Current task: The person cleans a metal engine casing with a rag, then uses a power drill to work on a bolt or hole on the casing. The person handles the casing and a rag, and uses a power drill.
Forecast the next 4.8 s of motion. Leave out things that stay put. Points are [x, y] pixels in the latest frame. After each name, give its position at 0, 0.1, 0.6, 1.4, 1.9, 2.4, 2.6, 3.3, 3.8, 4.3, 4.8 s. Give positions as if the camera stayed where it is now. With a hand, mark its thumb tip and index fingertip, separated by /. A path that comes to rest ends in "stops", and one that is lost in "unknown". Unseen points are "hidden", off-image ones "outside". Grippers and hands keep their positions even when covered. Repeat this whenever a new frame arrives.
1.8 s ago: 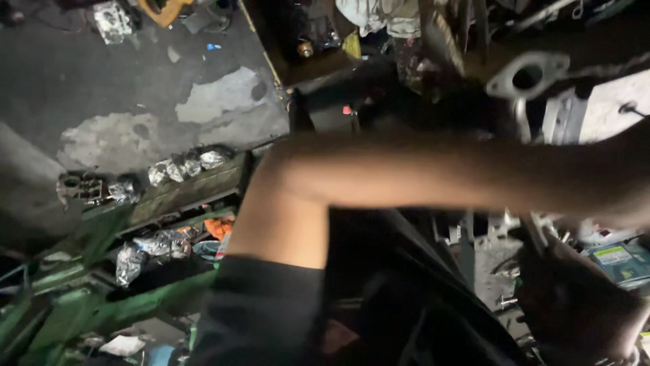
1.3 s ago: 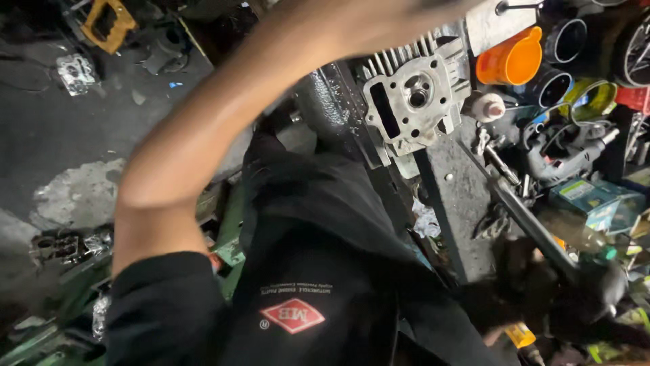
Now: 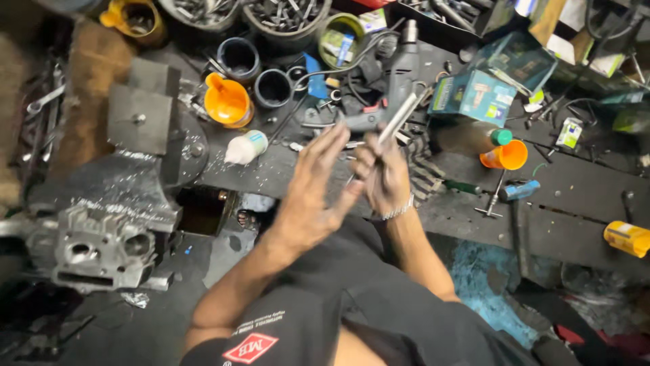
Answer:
dirty grey striped rag: [424, 171] [424, 171] [424, 171] [285, 267] [109, 275] [109, 235] [72, 275] [85, 241] [119, 343] [141, 345] [167, 317]
metal T-handle tool: [396, 120] [419, 83] hidden hidden hidden hidden hidden hidden hidden hidden hidden
left hand: [358, 185]/[341, 139] [351, 190]/[349, 156] [332, 217]/[331, 189] [283, 269]/[280, 248] [224, 302]/[218, 288] [199, 326]/[182, 306] [185, 332]/[176, 313] [187, 320]/[186, 300] [149, 343]/[122, 340] [140, 345]/[145, 342] [165, 310]/[165, 303]
right hand: [385, 145]/[380, 134] [414, 80]/[410, 82] [433, 71]/[435, 69] [327, 248]/[326, 235] [163, 254]/[123, 259] [90, 225]/[95, 225] [119, 260]/[100, 259] [148, 234]/[126, 222] [148, 307]/[135, 297] [196, 315]/[194, 291] [203, 293]/[190, 270]

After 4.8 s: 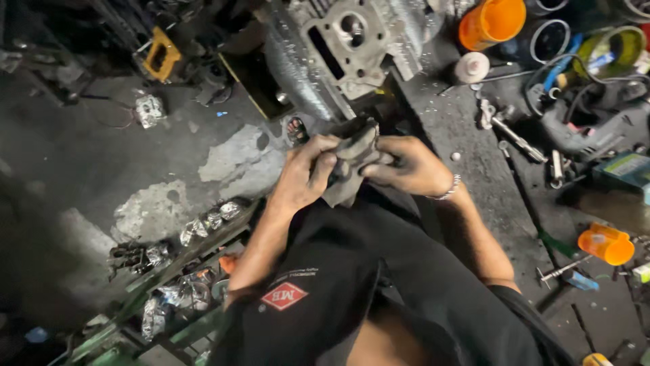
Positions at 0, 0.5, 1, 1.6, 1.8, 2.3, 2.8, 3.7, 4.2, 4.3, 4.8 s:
dirty grey striped rag: [350, 163] [409, 121] [432, 40] [488, 102] [448, 47] [446, 145] [531, 187] [513, 174] stops
engine valve: hidden hidden hidden hidden hidden hidden hidden [543, 98] [489, 101] [433, 93] [378, 57]
left hand: [334, 154]/[334, 147] [318, 157]/[319, 152] [297, 170]/[299, 162] [260, 149]/[263, 144] [264, 148]/[265, 142] [261, 137]/[264, 130] [275, 60]/[278, 56] [328, 69]/[324, 66] [284, 35]/[289, 28] [286, 37]/[300, 24] [278, 40]/[294, 27]
right hand: [368, 172]/[368, 145] [382, 144]/[376, 125] [383, 69]/[368, 48] [483, 41]/[490, 17] [424, 69]/[409, 20] [439, 81]/[438, 72] [505, 152]/[532, 148] [545, 108]/[555, 107] [473, 107]/[516, 95] [423, 95]/[463, 86] [382, 57]/[393, 77]

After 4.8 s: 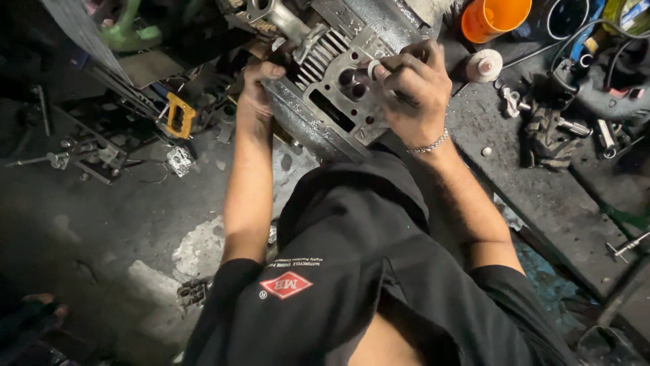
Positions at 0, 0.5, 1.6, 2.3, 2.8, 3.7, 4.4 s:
engine valve: [372, 70] [360, 83] [350, 80] [350, 73] [345, 73] [338, 80] [344, 83]
left hand: [274, 70]/[286, 52] [278, 67]/[295, 45] [277, 60]/[291, 52] [275, 59]/[283, 54] [276, 60]/[287, 56] [269, 61]/[276, 63] [274, 66]/[287, 60]
right hand: [376, 68]/[392, 87] [358, 87]/[376, 95] [348, 114]/[356, 98] [342, 100]/[350, 82] [339, 112]/[347, 87] [340, 122]/[347, 94] [344, 117]/[347, 93]

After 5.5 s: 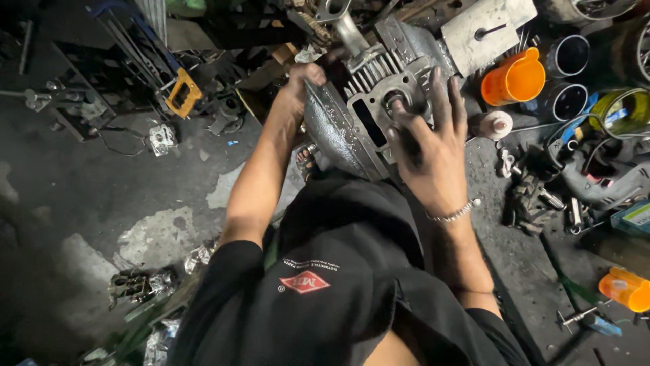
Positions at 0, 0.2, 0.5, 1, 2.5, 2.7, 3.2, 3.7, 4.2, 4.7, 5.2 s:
left hand: [317, 72]/[319, 74] [318, 76]/[323, 80] [318, 73]/[322, 79] [323, 70]/[329, 69] [317, 65]/[325, 67] [319, 66]/[336, 61] [317, 65]/[332, 61] [319, 62]/[324, 65] [321, 60]/[323, 66] [320, 64]/[329, 63] [317, 60]/[321, 64]
right hand: [392, 135]/[395, 109] [394, 143]/[394, 111] [396, 132]/[391, 108] [394, 123]/[396, 114] [383, 125]/[390, 107] [383, 122]/[387, 106] [383, 131]/[390, 99] [383, 119]/[389, 102] [383, 120]/[387, 103] [375, 123]/[389, 115] [374, 124]/[389, 108]

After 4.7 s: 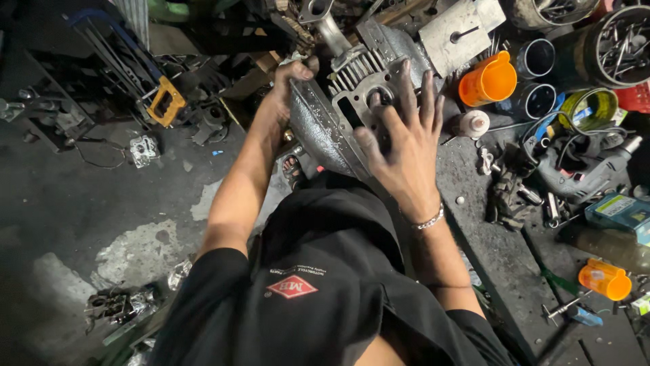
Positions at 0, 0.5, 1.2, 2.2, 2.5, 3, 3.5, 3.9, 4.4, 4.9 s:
engine valve: [377, 99] [378, 97] [376, 96] [375, 97] [376, 93] [420, 80] [452, 70] stops
engine valve: [462, 35] [462, 35] [462, 35] [462, 35] [462, 35] [462, 35] [462, 35] [466, 41] [429, 66] [393, 91]
left hand: [302, 74]/[310, 72] [298, 69]/[302, 73] [297, 70]/[302, 72] [301, 66]/[311, 69] [301, 62]/[299, 70] [267, 83]/[274, 80] [290, 201]/[288, 204] [286, 165]/[282, 165] [312, 202]/[305, 204] [326, 205]/[324, 203]
right hand: [362, 128]/[375, 119] [362, 128]/[375, 113] [361, 124]/[377, 108] [369, 124]/[374, 104] [376, 119]/[378, 96] [550, 103]/[572, 90] [445, 74]/[454, 64] [486, 40]/[491, 33] [507, 107]/[538, 86] [423, 119]/[428, 107]

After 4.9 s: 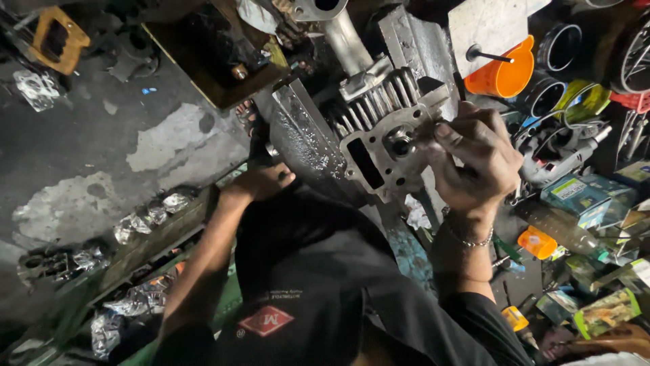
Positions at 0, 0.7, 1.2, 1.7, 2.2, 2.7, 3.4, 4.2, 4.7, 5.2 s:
engine valve: [408, 136] [390, 148] [372, 143] [370, 133] [364, 128] [364, 128] [356, 144] [360, 148] hidden hidden
left hand: [291, 178]/[289, 171] [304, 183]/[303, 180] [312, 180]/[317, 176] [309, 191]/[320, 188] [313, 162]/[336, 149] [296, 163]/[345, 135] [295, 178]/[341, 151] [308, 168]/[338, 165] [330, 159]/[357, 154] [282, 213]/[278, 203]
right hand: [430, 137]/[442, 133] [407, 152]/[420, 169] [399, 145]/[393, 132] [395, 151]/[381, 142] [415, 155]/[395, 118] [416, 154]/[389, 125] [393, 183]/[360, 157] [358, 177]/[360, 148] [365, 180]/[337, 149] [471, 223]/[441, 199]

